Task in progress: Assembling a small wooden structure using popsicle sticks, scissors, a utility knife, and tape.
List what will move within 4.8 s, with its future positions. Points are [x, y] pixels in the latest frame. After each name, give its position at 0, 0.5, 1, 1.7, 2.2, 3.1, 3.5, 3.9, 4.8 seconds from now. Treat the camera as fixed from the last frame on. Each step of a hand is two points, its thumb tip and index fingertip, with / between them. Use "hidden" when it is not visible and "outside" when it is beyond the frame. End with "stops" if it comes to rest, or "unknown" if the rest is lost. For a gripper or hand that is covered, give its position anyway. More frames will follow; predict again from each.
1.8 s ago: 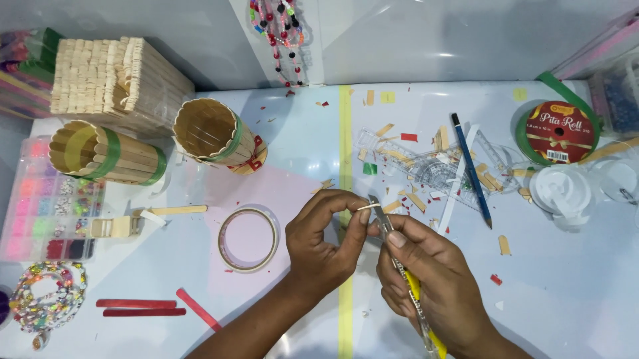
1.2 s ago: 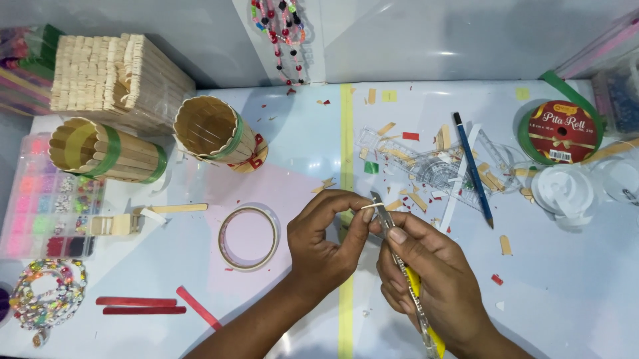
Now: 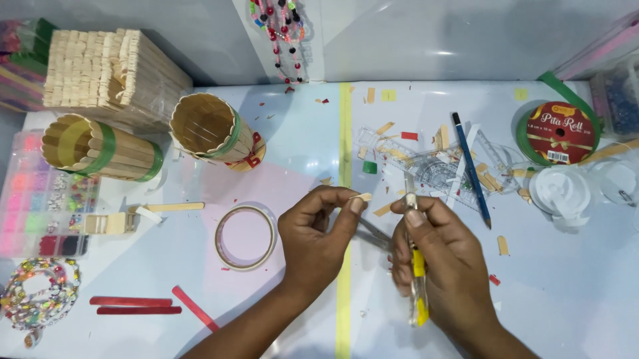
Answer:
clear and yellow utility knife: [415, 251] [423, 231] [420, 232] [402, 272] [396, 277] [404, 279] [402, 280] [402, 279] [424, 233]
tiny wooden popsicle stick piece: [362, 197] [378, 210] [375, 209] [365, 201] [366, 200] [371, 200] [372, 201] [373, 201] [369, 190]
left hand: [358, 202]/[355, 202] [371, 213]/[371, 213] [371, 212]/[370, 212] [362, 204]/[361, 206] [366, 204]/[360, 203] [365, 204]/[366, 201] [368, 204]/[365, 204] [368, 204]/[366, 204] [365, 197]/[365, 196]
right hand: [409, 212]/[390, 212] [385, 219]/[390, 211] [384, 217]/[390, 213] [393, 241]/[374, 205] [386, 244]/[368, 209] [391, 241]/[364, 216] [387, 241]/[363, 208] [386, 242]/[366, 202] [421, 208]/[399, 198]

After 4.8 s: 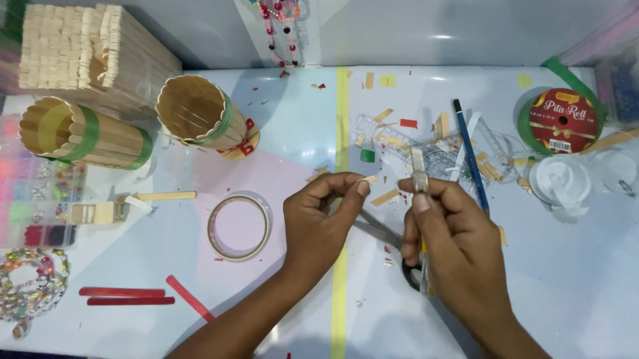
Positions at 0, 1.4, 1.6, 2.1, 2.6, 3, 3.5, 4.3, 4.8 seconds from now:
clear and yellow utility knife: [424, 224] [424, 215] [423, 215] [421, 221] [402, 244] [398, 244] stops
tiny wooden popsicle stick piece: [367, 179] [383, 202] [382, 203] [375, 197] [357, 183] [354, 183] [353, 182] [356, 184] [360, 186]
left hand: [363, 187]/[363, 185] [379, 207]/[381, 208] [379, 209]/[379, 211] [372, 202]/[372, 206] [355, 190]/[356, 187] [352, 188]/[353, 190] [351, 187]/[350, 188] [354, 185]/[352, 189] [357, 189]/[357, 190]
right hand: [422, 199]/[398, 188] [392, 206]/[389, 209] [393, 207]/[389, 208] [412, 206]/[386, 182] [388, 236]/[375, 193] [384, 239]/[371, 197] [383, 242]/[372, 200] [380, 243]/[376, 195] [383, 241]/[376, 194]

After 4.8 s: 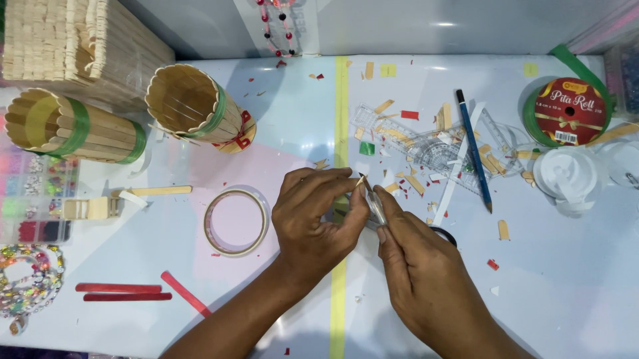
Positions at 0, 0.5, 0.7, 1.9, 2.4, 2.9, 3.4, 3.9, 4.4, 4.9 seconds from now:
clear and yellow utility knife: [396, 244] [397, 246] [397, 246] [399, 246] [398, 247] [402, 248] [400, 248] [400, 248] [395, 247] [398, 228]
tiny wooden popsicle stick piece: [359, 181] [361, 182] [361, 181] [359, 170] [361, 172] [366, 176] [365, 177] [366, 179] [365, 177] [352, 169]
right hand: [383, 237]/[376, 188] [383, 238]/[376, 187] [383, 237]/[376, 188] [391, 220]/[376, 186] [390, 220]/[377, 186] [390, 219]/[369, 189] [389, 219]/[366, 186] [389, 217]/[366, 182] [388, 221]/[373, 186] [390, 235]/[381, 184]

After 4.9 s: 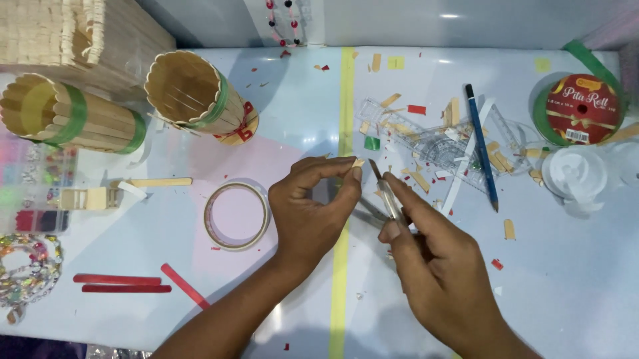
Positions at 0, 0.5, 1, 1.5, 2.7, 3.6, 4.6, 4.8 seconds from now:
clear and yellow utility knife: [403, 224] [397, 230] [397, 233] [398, 234] [451, 198] [462, 188] [440, 240] [439, 237]
tiny wooden popsicle stick piece: [357, 164] [358, 164] [360, 168] [366, 171] [399, 211] [390, 196] [390, 245] [393, 250]
left hand: [353, 173]/[357, 169] [356, 173]/[358, 169] [360, 172]/[358, 174] [365, 173]/[364, 177] [396, 216]/[393, 215] [387, 202]/[384, 201] [391, 251]/[385, 244] [393, 253]/[390, 247]
right hand: [396, 232]/[387, 179] [386, 231]/[382, 178] [390, 231]/[383, 178] [393, 230]/[385, 176] [412, 197]/[405, 198] [418, 187]/[417, 191] [430, 233]/[407, 228] [418, 234]/[405, 242]

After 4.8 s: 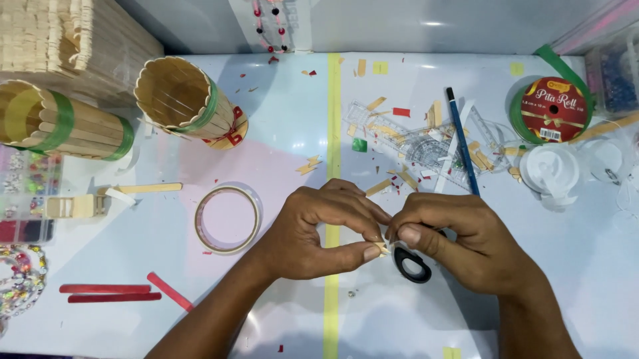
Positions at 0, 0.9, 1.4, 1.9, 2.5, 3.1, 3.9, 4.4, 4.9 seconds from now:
clear and yellow utility knife: [424, 233] [424, 235] [424, 239] [420, 233] [420, 237] [421, 241] [405, 206] [402, 211] [403, 215]
tiny wooden popsicle stick piece: [381, 247] [382, 249] [382, 255] [381, 248] [384, 255] [384, 259] [356, 190] [353, 192] [362, 200]
left hand: [381, 250]/[378, 245] [381, 254]/[381, 248] [381, 259]/[381, 254] [380, 252]/[376, 247] [382, 259]/[382, 254] [383, 264]/[384, 258] [357, 195]/[356, 195] [354, 193]/[350, 197] [357, 195]/[357, 201]
right hand: [404, 231]/[392, 240] [394, 237]/[411, 256] [396, 243]/[408, 263] [396, 235]/[396, 247] [395, 242]/[408, 261] [394, 251]/[406, 270] [396, 207]/[378, 174] [388, 209]/[377, 165] [379, 217]/[378, 186]

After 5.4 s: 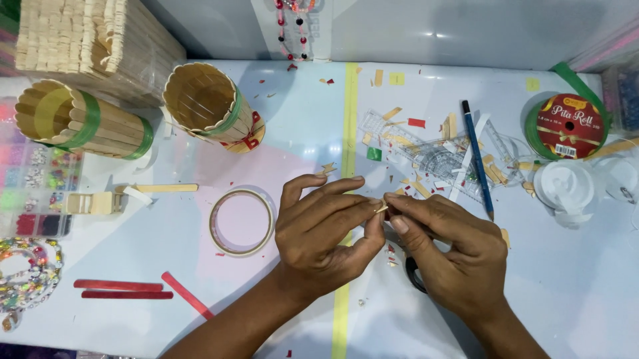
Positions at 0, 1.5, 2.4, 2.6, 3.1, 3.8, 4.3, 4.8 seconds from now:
clear and yellow utility knife: [419, 227] [446, 220] [446, 235] [435, 239] [442, 223] [438, 237] stops
tiny wooden popsicle stick piece: [380, 209] [387, 226] [403, 205] [394, 207] [398, 227] [399, 244] stops
left hand: [374, 202]/[376, 213] [380, 225]/[391, 229] [392, 215]/[394, 205] [392, 213]/[391, 211] [396, 229]/[393, 236] [396, 244]/[394, 249] [392, 245]/[390, 247] [392, 245]/[387, 247]
right hand: [396, 220]/[393, 197] [409, 229]/[404, 200] [416, 203]/[417, 204] [403, 209]/[404, 212] [441, 208]/[413, 192] [411, 237]/[398, 226] [407, 237]/[394, 226] [405, 241]/[393, 232]

